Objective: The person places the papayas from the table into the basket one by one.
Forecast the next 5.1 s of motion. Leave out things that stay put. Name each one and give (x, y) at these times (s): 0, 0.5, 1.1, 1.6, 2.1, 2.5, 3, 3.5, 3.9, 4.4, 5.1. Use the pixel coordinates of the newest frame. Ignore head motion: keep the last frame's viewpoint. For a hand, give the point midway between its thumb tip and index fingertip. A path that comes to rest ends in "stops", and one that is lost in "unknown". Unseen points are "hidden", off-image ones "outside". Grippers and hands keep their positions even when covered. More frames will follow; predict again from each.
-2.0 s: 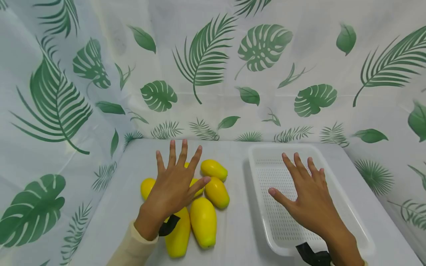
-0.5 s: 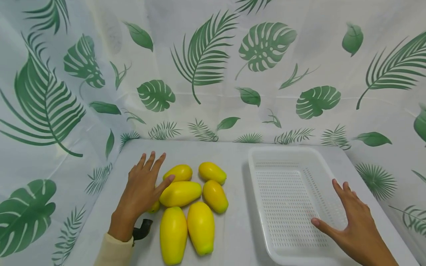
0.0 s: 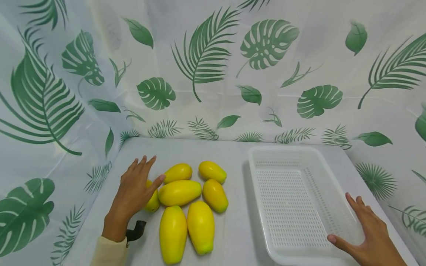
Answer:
white plastic basket: (303, 202) (303, 202) (303, 202) (303, 200) (296, 200) (289, 199) (282, 200) stops
left hand: (167, 167) (165, 171) (162, 175) (161, 178) stops
right hand: (344, 211) (356, 225) (348, 216) (343, 210) (335, 207) (327, 206) (322, 207) (324, 208) (341, 200) (332, 190) (322, 189)

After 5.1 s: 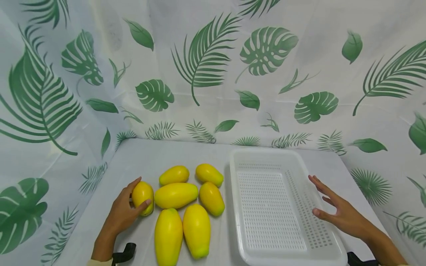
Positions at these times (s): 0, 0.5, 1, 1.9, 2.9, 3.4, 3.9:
small yellow papaya: (143, 198) (141, 192) (151, 179) (192, 164) (218, 163) (229, 162) (236, 162)
left hand: (154, 187) (152, 180) (162, 170) (202, 157) (229, 156) (240, 155) (248, 155)

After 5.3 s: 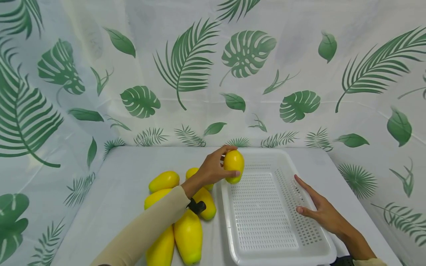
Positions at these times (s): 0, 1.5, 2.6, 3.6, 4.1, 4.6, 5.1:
small yellow papaya: (234, 166) (254, 176) stops
left hand: (245, 159) (240, 160) (216, 157) (189, 162) (181, 165) (176, 172) (178, 175)

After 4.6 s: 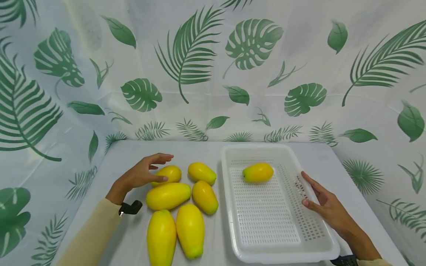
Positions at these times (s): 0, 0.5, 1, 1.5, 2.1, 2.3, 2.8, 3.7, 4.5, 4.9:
small yellow papaya: (166, 175) (166, 175) (167, 174) (167, 165) (188, 164) (196, 165) (213, 167) (229, 165) (234, 164) (236, 164)
left hand: (178, 167) (180, 171) (180, 170) (180, 160) (202, 160) (210, 161) (225, 161) (240, 158) (244, 154) (246, 154)

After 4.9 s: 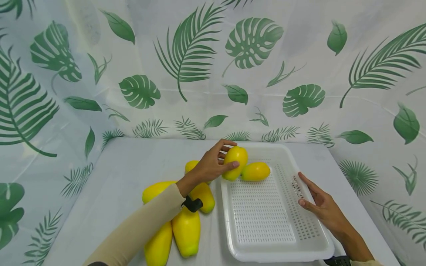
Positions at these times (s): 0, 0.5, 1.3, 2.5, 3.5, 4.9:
small yellow papaya: (234, 163) (235, 162) (239, 178) stops
small yellow papaya: (198, 171) (198, 171) (198, 171) (198, 171) (203, 172) (201, 162)
left hand: (244, 153) (241, 152) (226, 154) (214, 163) (211, 171) (208, 160)

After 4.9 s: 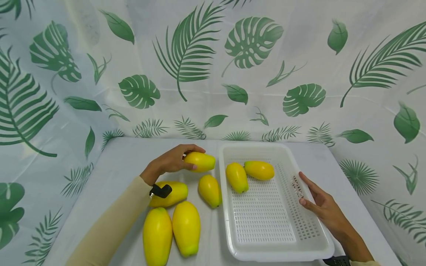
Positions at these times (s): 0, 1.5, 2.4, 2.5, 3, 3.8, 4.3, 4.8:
small yellow papaya: (200, 162) (228, 165) (238, 173) (238, 175) (256, 233) stops
left hand: (208, 160) (236, 163) (248, 170) (248, 170) (239, 167) (221, 170) (212, 172) (200, 174)

